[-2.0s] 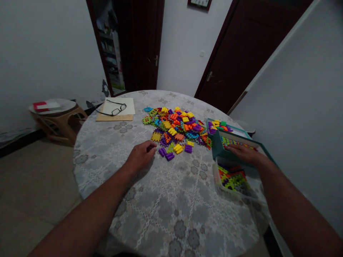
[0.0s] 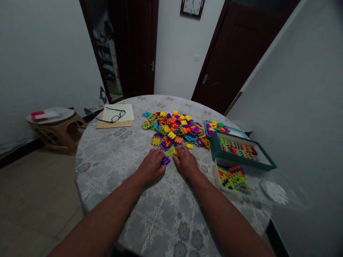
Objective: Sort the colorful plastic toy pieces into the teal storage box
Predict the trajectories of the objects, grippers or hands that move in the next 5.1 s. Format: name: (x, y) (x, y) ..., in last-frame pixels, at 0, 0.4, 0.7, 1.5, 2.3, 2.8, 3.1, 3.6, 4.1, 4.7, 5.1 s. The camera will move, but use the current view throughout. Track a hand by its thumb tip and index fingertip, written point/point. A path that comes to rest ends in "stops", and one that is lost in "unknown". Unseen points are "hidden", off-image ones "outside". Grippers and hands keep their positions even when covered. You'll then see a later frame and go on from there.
yellow ridged block: (176, 152) (175, 156) (169, 162) (171, 161) (226, 117) (239, 126) hidden hidden hidden hidden hidden
small yellow block: (190, 146) (190, 146) (190, 146) (190, 146) (190, 146) (190, 146) (190, 146) (190, 146) (188, 149) (179, 141) (175, 137)
left hand: (163, 165)/(167, 161) (160, 163)/(166, 161) (162, 164)/(167, 159) (169, 159)/(168, 155) (151, 132)/(150, 137) (152, 132)/(150, 138) unknown
right hand: (175, 156)/(175, 149) (175, 161)/(172, 152) (167, 166)/(165, 159) (168, 166)/(166, 153) (218, 122)/(219, 119) (231, 124)/(234, 122) (232, 126)/(233, 124) (191, 149)/(188, 147) (190, 150)/(190, 148) (175, 140)/(170, 133) (177, 142)/(173, 134)

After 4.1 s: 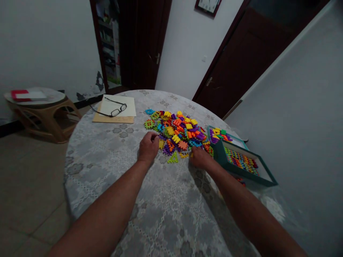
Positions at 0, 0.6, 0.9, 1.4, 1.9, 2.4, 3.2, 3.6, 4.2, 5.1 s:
small yellow block: (191, 155) (183, 146) (179, 141) hidden hidden hidden hidden hidden hidden hidden
yellow ridged block: (176, 138) (175, 140) (172, 142) (167, 145) (170, 143) (204, 131) hidden hidden hidden hidden
yellow square gear tile: (161, 144) hidden hidden hidden hidden (161, 142) (162, 147) (165, 146) (166, 148) (168, 151)
left hand: (157, 138)/(158, 137) (158, 144)/(163, 139) (157, 142)/(161, 138) (162, 144)/(164, 140) (166, 145)/(167, 143) (164, 144)/(163, 141) (156, 142)/(161, 141) (163, 146)/(166, 144) (162, 153)/(168, 148) (164, 151)/(169, 145)
right hand: (193, 157)/(192, 154) (179, 144)/(173, 136) (182, 147)/(177, 137) (181, 149)/(181, 145) (171, 148)/(169, 145) (205, 138)/(203, 137) (218, 137)/(216, 134) (185, 154)/(184, 144) (185, 154)/(189, 149) (187, 151)/(189, 150)

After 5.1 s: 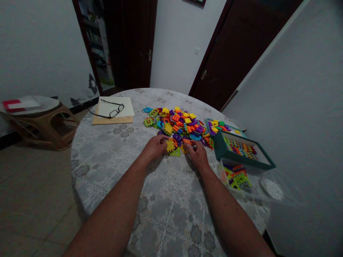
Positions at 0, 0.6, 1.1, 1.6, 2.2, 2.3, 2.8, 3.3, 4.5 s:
yellow square gear tile: (170, 146) (181, 154) hidden hidden hidden hidden hidden hidden hidden
orange round gear: (187, 142) (186, 151) hidden hidden hidden hidden hidden hidden hidden
yellow open square tile: (185, 148) (185, 148) (185, 148) (185, 148) (185, 148) (185, 148) (184, 148) (186, 153) (176, 160)
red-orange gear tile: hidden (178, 162) (180, 159) (179, 160) (178, 154) (178, 153) (178, 154) (179, 160) (177, 163)
gray gear tile: hidden hidden (184, 163) (185, 163) (184, 158) (183, 159) (180, 161) (180, 165) (178, 167)
left hand: (166, 146)/(170, 140) (179, 157)/(185, 154) (179, 164)/(186, 154) (178, 159)/(182, 152) (180, 160)/(180, 154) (181, 160)/(180, 155) (178, 161)/(180, 154) (176, 166)/(179, 164) (174, 170)/(177, 163)
right hand: (188, 144)/(189, 143) (185, 150)/(184, 161) (187, 151)/(186, 161) (188, 152)/(189, 163) (187, 160)/(184, 159) (188, 161)/(183, 157) (188, 157)/(185, 150) (189, 158)/(189, 157) (183, 151)/(180, 144)

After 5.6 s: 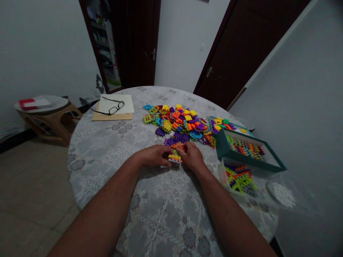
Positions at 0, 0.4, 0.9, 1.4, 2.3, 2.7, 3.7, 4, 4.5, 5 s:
orange triangle tile: (177, 146) (180, 146) hidden hidden (181, 152) (181, 152) (181, 152) (181, 152) (179, 150) (180, 154)
left hand: (169, 167)/(172, 161) (170, 167)/(173, 162) (172, 164)/(176, 159) (176, 164)/(175, 161) (177, 149)/(172, 147) (171, 139)/(167, 139) (158, 136)/(159, 135) (164, 145)/(168, 139) (165, 147)/(168, 141) (167, 148)/(170, 139)
right hand: (179, 150)/(182, 149) (183, 149)/(184, 149) (174, 160)/(174, 158) (175, 161)/(176, 158) (245, 151)/(245, 152) (248, 153)/(243, 153) unknown

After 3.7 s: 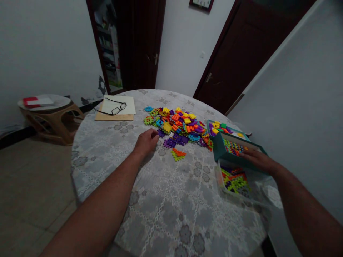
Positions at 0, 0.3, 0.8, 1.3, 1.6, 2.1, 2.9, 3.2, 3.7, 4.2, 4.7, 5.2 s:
lime green triangle tile: (176, 156) (176, 156) (175, 154) (177, 157) (208, 162) (245, 188) hidden hidden hidden hidden hidden hidden
orange triangle tile: (179, 153) (179, 153) (177, 151) (178, 155) (209, 161) (248, 187) hidden hidden hidden hidden hidden hidden
purple triangle tile: (183, 141) (183, 141) (183, 141) (183, 141) (183, 141) (183, 141) (183, 141) (184, 142) (184, 143) (185, 145) (203, 148) (230, 151)
purple square gear tile: (169, 143) (169, 143) (169, 143) (169, 143) (169, 143) (169, 143) (169, 143) (174, 146) (173, 151) (173, 151) (171, 148) (171, 149)
left hand: (158, 137)/(159, 136) (164, 145)/(168, 140) (164, 148)/(167, 142) stops

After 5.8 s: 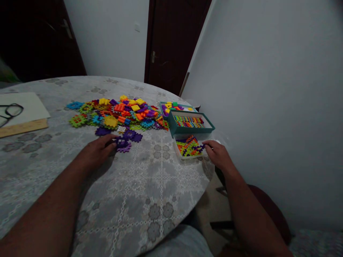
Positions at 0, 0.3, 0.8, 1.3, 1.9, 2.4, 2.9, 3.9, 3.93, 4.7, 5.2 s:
purple triangle tile: (201, 148) (195, 142) (194, 147) stops
purple square gear tile: (121, 143) (122, 144) (116, 142) (121, 151) (122, 148) stops
purple square gear tile: (132, 135) (132, 135) (132, 135) (132, 135) (132, 135) (131, 137) (129, 137) (129, 139) (129, 139) (121, 144) (121, 145)
left hand: (115, 145)/(118, 139) (115, 145)/(118, 142) (108, 143)/(115, 141) (112, 152)/(115, 153) (117, 152)/(121, 142) (118, 152)/(121, 148) (118, 153)/(122, 151) (119, 151)/(121, 150) (119, 151)/(121, 150) (119, 151)/(123, 145) (118, 152)/(121, 143)
right hand: (206, 146)/(201, 145) (199, 141)/(196, 138) (126, 151)/(129, 147) (129, 152)/(129, 148) (128, 145)/(124, 143) (136, 141)/(136, 134) (132, 141)/(131, 144) (133, 142)/(134, 142) (133, 141)/(133, 141) (127, 144)/(123, 147) (147, 133)/(146, 124)

